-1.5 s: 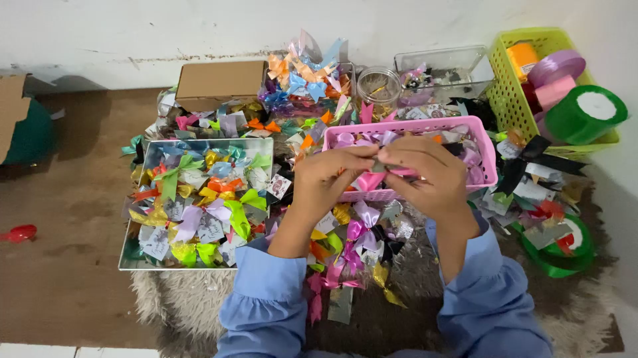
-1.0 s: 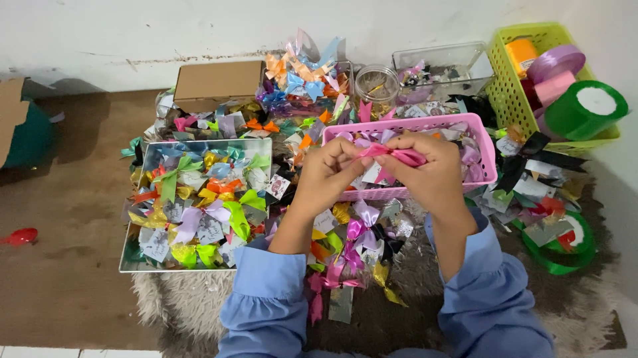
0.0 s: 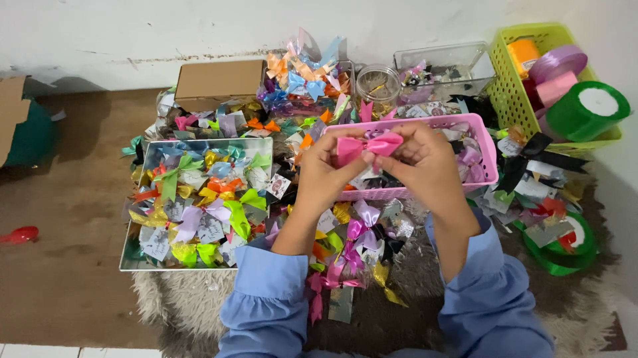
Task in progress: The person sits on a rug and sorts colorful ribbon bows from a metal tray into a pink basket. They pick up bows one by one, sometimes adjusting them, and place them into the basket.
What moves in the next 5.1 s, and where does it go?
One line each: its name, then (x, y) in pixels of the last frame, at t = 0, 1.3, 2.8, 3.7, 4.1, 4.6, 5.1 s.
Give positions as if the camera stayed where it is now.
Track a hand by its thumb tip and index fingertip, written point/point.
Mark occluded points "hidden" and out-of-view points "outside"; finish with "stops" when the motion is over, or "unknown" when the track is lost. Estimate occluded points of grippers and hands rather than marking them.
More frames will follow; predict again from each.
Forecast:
pink ribbon bow with tag: (369, 147) (363, 142) (352, 157) hidden hidden hidden (352, 155)
light blue ribbon bow: hidden hidden (251, 137) (358, 161) (358, 164) (503, 108) hidden
bright orange ribbon bow: hidden hidden (251, 166) (343, 182) (360, 183) (373, 170) (425, 174)
left hand: (372, 159)/(363, 138) (366, 147)/(362, 134) (246, 149)/(245, 137) (352, 146)/(340, 127) (349, 142)/(352, 127) (366, 164)/(370, 144) (411, 171)/(408, 159)
right hand: (374, 162)/(385, 135) (378, 155)/(380, 152) (371, 150)/(369, 149) (353, 182)/(355, 168) (364, 170)/(365, 154) (499, 127)/(511, 118) (438, 205)/(441, 140)

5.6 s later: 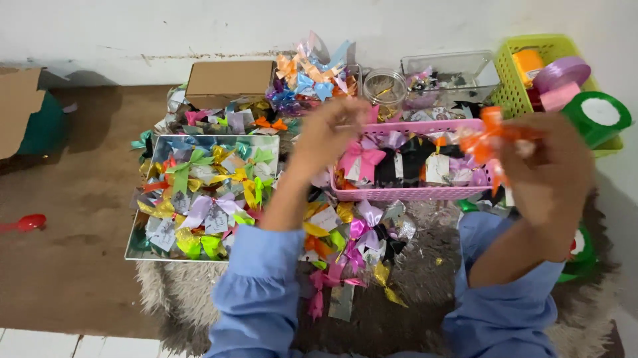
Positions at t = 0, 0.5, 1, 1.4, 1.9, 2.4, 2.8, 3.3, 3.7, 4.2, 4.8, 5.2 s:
bright orange ribbon bow: (493, 142) (473, 133) (423, 118) (415, 112) (334, 77) (325, 83) (341, 83) stops
light blue ribbon bow: (314, 87) (314, 88) (296, 56) (260, 29) (248, 48) (286, 43) (317, 65) (318, 71) (313, 72) hidden hidden hidden
left hand: (356, 132)/(371, 111) (308, 103)/(316, 72) (305, 66)/(306, 65) (278, 38)/(282, 44) (268, 45)/(271, 51) (282, 66)/(283, 49) (311, 74)/(308, 60) (307, 84)/(306, 66) (298, 84)/(302, 75) (322, 94)/(313, 91) (304, 84)/(307, 76) (344, 113)/(334, 102)
right hand: (496, 133)/(512, 127) (485, 130)/(498, 122) (429, 118)/(431, 111) (422, 113)/(424, 103) (336, 70)/(333, 62) (326, 92)/(341, 96) (342, 77)/(341, 70) (349, 75)/(338, 67) (352, 52)/(342, 47) (377, 4)/(365, 3) (374, 157)/(377, 165) (329, 239)/(322, 240)

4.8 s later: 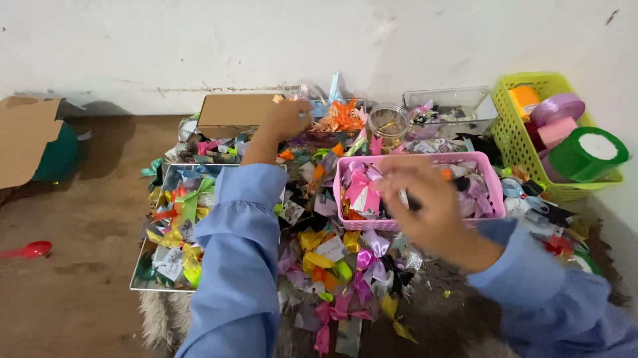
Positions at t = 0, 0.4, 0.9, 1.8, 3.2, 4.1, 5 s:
light green ribbon bow with tag: (193, 198) (193, 198) (193, 198) (193, 198) (193, 198) hidden (355, 185)
left hand: (310, 115)/(313, 107) (349, 143)/(338, 132) (348, 126)/(346, 122) (347, 140)/(340, 142) (315, 114)/(333, 110) (274, 216)/(270, 183) (340, 218)/(344, 180)
right hand: (382, 190)/(385, 197) (336, 268)/(329, 270) (335, 271)/(327, 269) (330, 268)/(324, 267) (336, 266)/(327, 268) (334, 257)/(329, 259) (351, 203)/(362, 176)

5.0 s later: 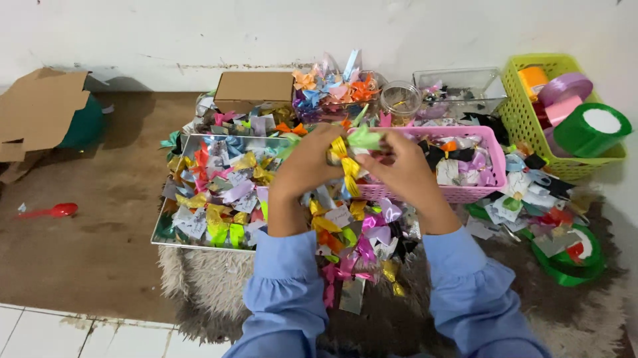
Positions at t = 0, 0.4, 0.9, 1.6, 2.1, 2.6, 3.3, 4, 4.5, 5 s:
light green ribbon bow with tag: (363, 137) (384, 125) (392, 125) (381, 143) (381, 121) (409, 148) stops
peach ribbon bow with tag: hidden hidden (344, 179) (346, 178) (346, 177) (342, 182) (356, 184) (367, 143) (382, 131) (384, 135)
light green ribbon bow with tag: (287, 147) hidden hidden hidden (297, 170) stops
golden yellow ribbon bow: (345, 164) (348, 166) (358, 207) stops
left hand: (347, 174)/(352, 139) (348, 179)/(355, 137) (351, 192)/(362, 131) (366, 150)/(369, 132) (369, 141)/(369, 128) (329, 174)/(326, 143) (356, 199)/(361, 182) (357, 165)/(361, 138) (371, 144)/(372, 152) (379, 155)/(381, 146)
right hand: (358, 160)/(369, 137) (391, 140)/(393, 130) (400, 142)/(408, 132) (390, 147)/(397, 149) (389, 140)/(393, 143) (478, 132)/(487, 128) (406, 168)/(405, 156) (384, 150)/(383, 154) (408, 136)/(401, 130) (395, 143)/(399, 130)

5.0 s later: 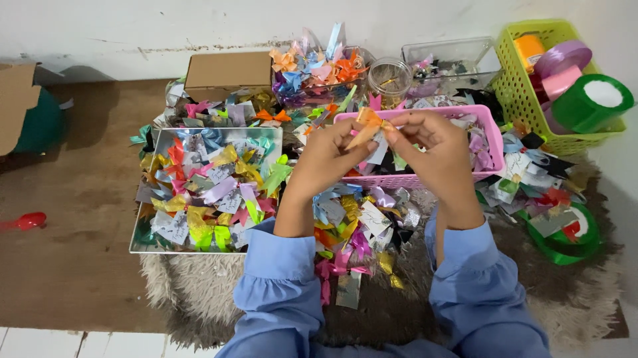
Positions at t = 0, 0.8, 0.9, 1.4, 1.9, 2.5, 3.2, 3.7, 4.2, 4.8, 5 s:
peach ribbon bow with tag: (375, 124) (378, 131) (378, 132) (381, 137) (382, 133) (400, 123) (381, 148) (537, 112) (323, 74) (308, 59) (308, 59)
left hand: (371, 147)/(372, 137) (370, 138)/(370, 129) (372, 141)/(372, 133) (377, 145)/(380, 140) (377, 135)/(374, 131) (380, 146)/(384, 118) (374, 144)/(377, 116) (389, 150)/(394, 129) (307, 135)/(304, 122) (269, 143)/(262, 134) (279, 166)/(267, 150)
right hand: (388, 133)/(392, 118) (381, 137)/(389, 125) (383, 135)/(385, 127) (396, 132)/(392, 137) (393, 136)/(395, 121) (413, 120)/(412, 120) (395, 153)/(398, 146) (554, 124)/(555, 125) (337, 68)/(336, 62) (305, 41)/(302, 32) (321, 95)/(314, 88)

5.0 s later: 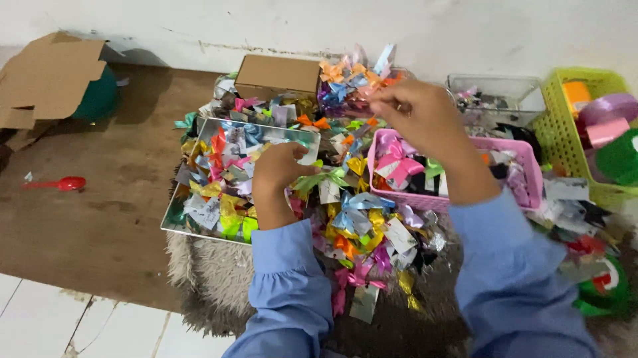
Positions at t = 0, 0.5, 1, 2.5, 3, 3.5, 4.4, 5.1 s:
light green ribbon bow with tag: (321, 181) (359, 157) (428, 152) (413, 122) (356, 86) (361, 85) (373, 83) (373, 83)
golden yellow satin bow: hidden hidden (312, 153) (312, 153) (312, 153) (312, 153) (366, 127) (403, 130)
left hand: (315, 172)/(305, 154) (332, 159)/(335, 138) (413, 169)/(407, 120) (316, 111)/(314, 100) (296, 105)/(296, 96) (294, 124)/(297, 122) (361, 138)/(356, 100) (383, 134)/(387, 125)
right hand: (377, 110)/(371, 102) (384, 181)/(390, 151) (409, 157)/(412, 137) (433, 116)/(434, 116) (369, 82)/(382, 67) (355, 83)/(361, 81) (429, 154)/(434, 132) (409, 142)/(435, 117)

